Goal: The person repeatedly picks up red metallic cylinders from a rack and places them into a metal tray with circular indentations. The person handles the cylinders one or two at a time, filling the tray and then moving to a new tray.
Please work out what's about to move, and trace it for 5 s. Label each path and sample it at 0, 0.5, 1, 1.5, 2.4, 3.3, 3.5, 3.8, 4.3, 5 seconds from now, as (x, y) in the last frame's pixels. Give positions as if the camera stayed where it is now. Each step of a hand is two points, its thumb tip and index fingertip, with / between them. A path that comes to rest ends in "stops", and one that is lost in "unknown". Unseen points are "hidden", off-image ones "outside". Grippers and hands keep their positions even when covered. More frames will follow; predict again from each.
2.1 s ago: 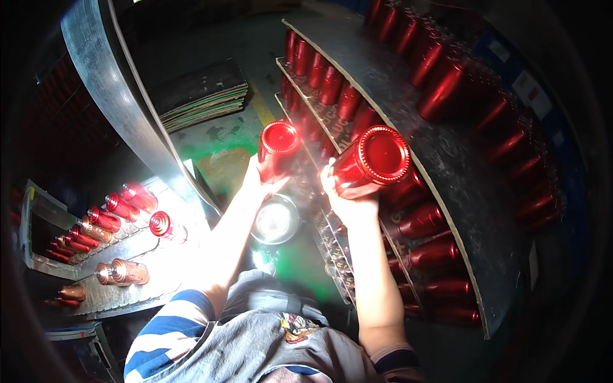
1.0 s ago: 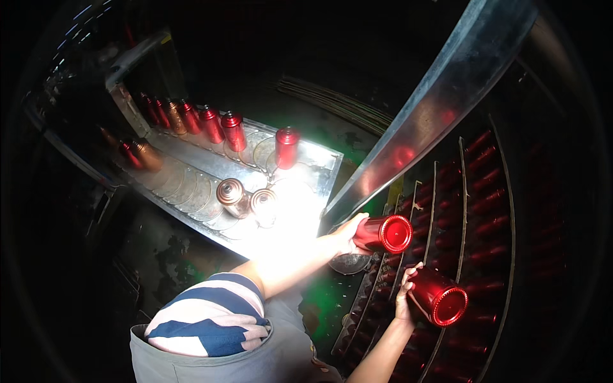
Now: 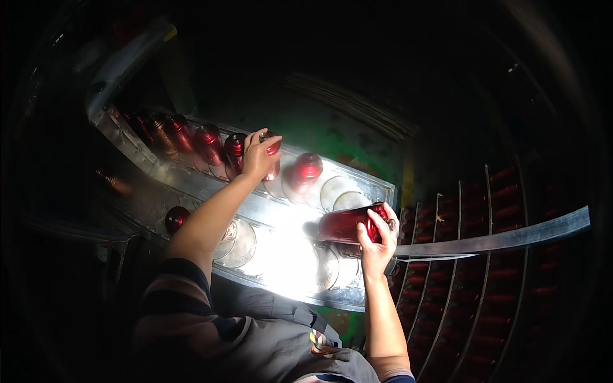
red metallic bottle: (271, 156) (241, 156) (241, 156) (241, 156) hidden hidden hidden hidden hidden hidden
red metallic bottle: (352, 226) (316, 181) (308, 180) (308, 180) hidden hidden hidden hidden hidden hidden
red metallic bottle: hidden hidden hidden hidden (536, 280) (482, 241) (454, 234) (441, 223) (440, 224) (383, 302)
red metallic bottle: hidden hidden hidden hidden (528, 318) (527, 286) (498, 266) (475, 251) (469, 254) (439, 330)
left hand: (279, 155)/(279, 138) (246, 200)/(254, 178) (284, 263)/(301, 250) (412, 282)/(422, 276) (536, 287)/(545, 279) (484, 230)/(479, 233) (452, 230)/(450, 234) (437, 221)/(441, 230) (437, 220)/(440, 228) (391, 276)/(390, 265)
right hand: (361, 227)/(370, 212) (310, 176)/(313, 163) (375, 281)/(377, 270) (444, 361)/(451, 356) (535, 311)/(540, 310) (532, 293)/(530, 279) (503, 268)/(499, 259) (477, 254)/(474, 245) (473, 256)/(469, 248) (459, 305)/(449, 295)

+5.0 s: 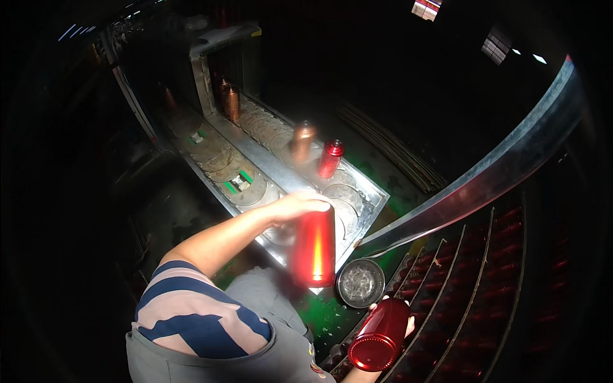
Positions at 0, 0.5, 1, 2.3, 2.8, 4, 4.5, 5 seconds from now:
red metallic bottle: (314, 244) (252, 103) (258, 101) hidden hidden hidden hidden hidden
red metallic bottle: (380, 335) (349, 183) (328, 161) hidden hidden hidden hidden hidden
red metallic bottle: hidden hidden hidden (539, 293) (538, 280) (408, 239) (378, 264) (262, 89)
red metallic bottle: hidden hidden hidden (534, 324) (533, 325) (442, 293) (398, 363) (365, 216)
left hand: (326, 207)/(332, 206) (259, 94)/(256, 82) (263, 103)/(264, 94) (541, 308)/(551, 299) (547, 271)/(554, 259) (403, 234)/(408, 250) (381, 229)/(382, 243) (263, 75)/(267, 68)
right hand: (414, 307)/(404, 291) (378, 170)/(390, 169) (330, 161)/(334, 150) (538, 322)/(548, 318) (547, 324)/(553, 323) (441, 290)/(441, 279) (402, 340)/(400, 322) (398, 218)/(401, 209)

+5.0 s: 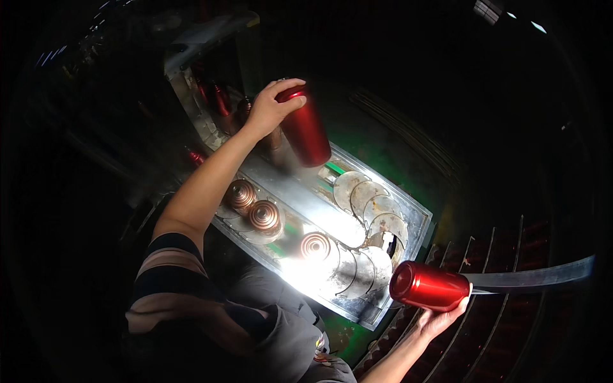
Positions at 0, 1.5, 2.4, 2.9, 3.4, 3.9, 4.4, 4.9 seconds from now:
red metallic bottle: hidden hidden outside outside (446, 349) (479, 289) (471, 321) (369, 316)
red metallic bottle: hidden hidden outside outside outside (482, 336) outside outside
left hand: (304, 105)/(306, 91) outside outside outside (443, 319)/(439, 323) (462, 277)/(462, 291) (458, 300)/(453, 308) (377, 232)/(389, 224)
right hand: (463, 300)/(463, 281) outside outside outside (404, 374)/outside (465, 336)/(469, 318) (433, 375)/(438, 363) outside

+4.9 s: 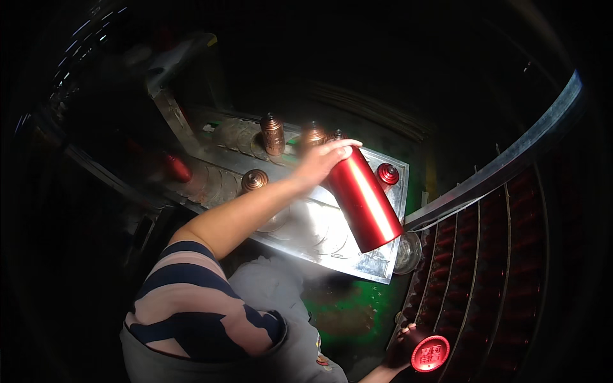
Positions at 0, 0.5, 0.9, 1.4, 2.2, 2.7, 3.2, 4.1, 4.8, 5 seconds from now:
red metallic bottle: (364, 199) (212, 110) (208, 107) (221, 80) hidden hidden hidden hidden hidden hidden
red metallic bottle: (424, 350) (376, 160) (318, 109) (304, 110) hidden hidden hidden hidden hidden hidden
red metallic bottle: hidden hidden hidden hidden hidden hidden hidden (473, 199) (454, 195) (459, 207)
red metallic bottle: hidden hidden hidden hidden hidden hidden hidden (527, 230) (505, 222) (511, 241)
left hand: (349, 148)/(359, 145) (212, 103)/(206, 93) (209, 107)/(206, 98) (300, 137)/(308, 131) unknown
right hand: (428, 346)/(428, 328) (424, 196)/(442, 186) (316, 132)/(319, 119) (335, 182)/(334, 160) unknown

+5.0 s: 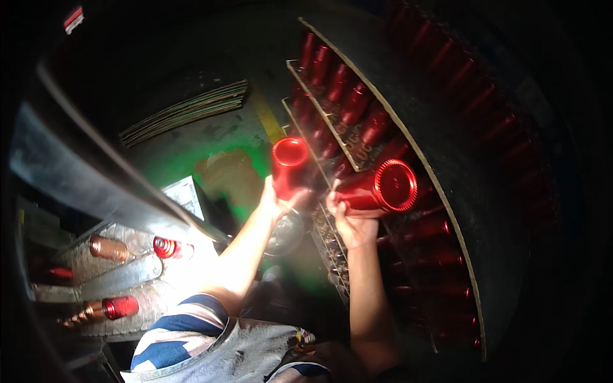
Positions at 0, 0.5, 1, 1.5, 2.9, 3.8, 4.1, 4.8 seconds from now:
red metallic bottle: (290, 169) (213, 281) (96, 234) (96, 236) hidden hidden hidden hidden
red metallic bottle: (376, 188) (363, 314) (108, 243) (112, 231) hidden hidden hidden hidden
red metallic bottle: hidden hidden hidden hidden (510, 150) (420, 135) (301, 152) (267, 159)
red metallic bottle: hidden hidden hidden hidden (529, 201) (523, 190) (415, 151) (347, 155)
left hand: (270, 171)/(292, 175) (174, 273)/(177, 255) (92, 231)/(81, 219) (96, 236)/(86, 224) (517, 159)/(525, 147) (398, 92)/(396, 95) (277, 154)/(290, 158) (259, 164)/(280, 168)
right hand: (370, 189)/(350, 179) (364, 299)/(339, 278) (105, 253)/(93, 236) (111, 246)/(97, 233) (532, 191)/(539, 183) (542, 210)/(527, 192) (418, 166)/(397, 152) (348, 160)/(332, 152)

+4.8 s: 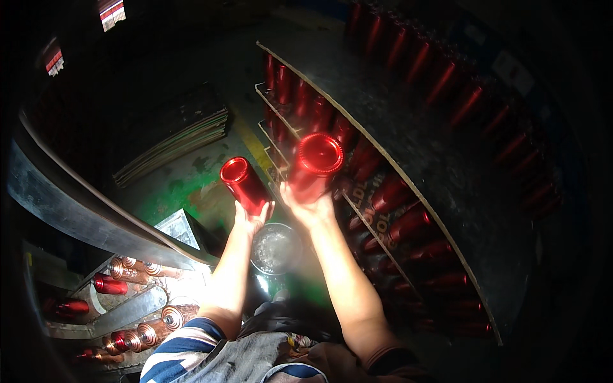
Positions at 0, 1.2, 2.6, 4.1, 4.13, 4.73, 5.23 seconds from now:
red metallic bottle: (245, 186) (120, 359) (88, 359) hidden hidden hidden hidden
red metallic bottle: (313, 169) (276, 380) (91, 296) hidden hidden hidden hidden
red metallic bottle: hidden hidden hidden hidden hidden (502, 142) (487, 146)
red metallic bottle: hidden hidden hidden (539, 204) (539, 204) (531, 187) (528, 191)
left hand: (239, 192)/(260, 192) (83, 341)/(86, 330) (93, 367)/(83, 353) (502, 159)/(513, 136) (509, 157)/(519, 135) (514, 148)/(520, 137) (492, 118)/(487, 87)
right hand: (318, 172)/(301, 168) (291, 343)/(268, 330) (115, 306)/(106, 296) (537, 217)/(546, 198) (539, 208)/(548, 191) (532, 177)/(540, 170) (546, 185)/(548, 178)

